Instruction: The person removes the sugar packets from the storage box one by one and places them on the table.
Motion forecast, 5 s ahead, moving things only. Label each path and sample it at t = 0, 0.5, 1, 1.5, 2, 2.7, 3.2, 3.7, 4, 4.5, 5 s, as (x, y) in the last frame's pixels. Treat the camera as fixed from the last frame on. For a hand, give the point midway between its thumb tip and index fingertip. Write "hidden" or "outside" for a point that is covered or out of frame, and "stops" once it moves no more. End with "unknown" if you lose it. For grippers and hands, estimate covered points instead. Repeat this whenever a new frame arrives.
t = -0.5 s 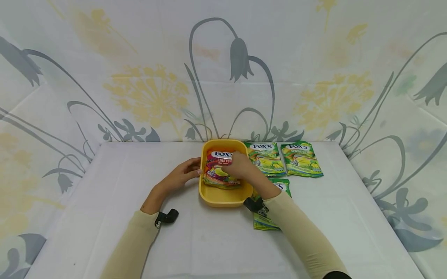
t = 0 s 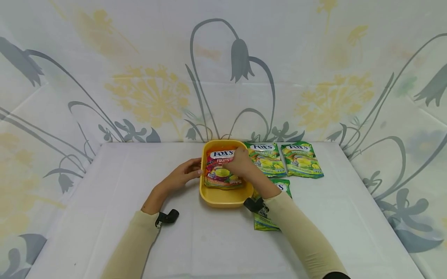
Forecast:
red Fox's Fruits candy packet: (223, 169) (223, 169) (223, 168) (224, 166) (229, 165) (240, 168) (256, 173) (271, 176) (280, 179) (293, 186) (306, 194)
right hand: (230, 157) (229, 160) (229, 157) (231, 154) (237, 154) (250, 156) (265, 159) (281, 163) (288, 166) (302, 173) (315, 180)

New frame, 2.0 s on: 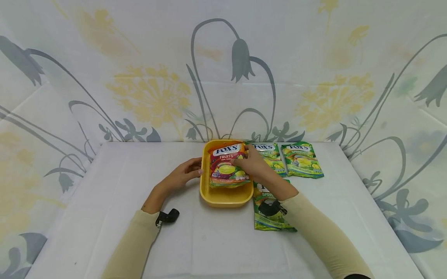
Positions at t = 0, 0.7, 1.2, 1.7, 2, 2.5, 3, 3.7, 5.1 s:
red Fox's Fruits candy packet: (229, 165) (240, 168) (256, 173) (271, 176) (280, 179) (293, 186) (307, 194) (317, 200) (316, 201)
right hand: (238, 153) (250, 156) (265, 159) (281, 163) (289, 166) (302, 173) (315, 180) (325, 186) (328, 193)

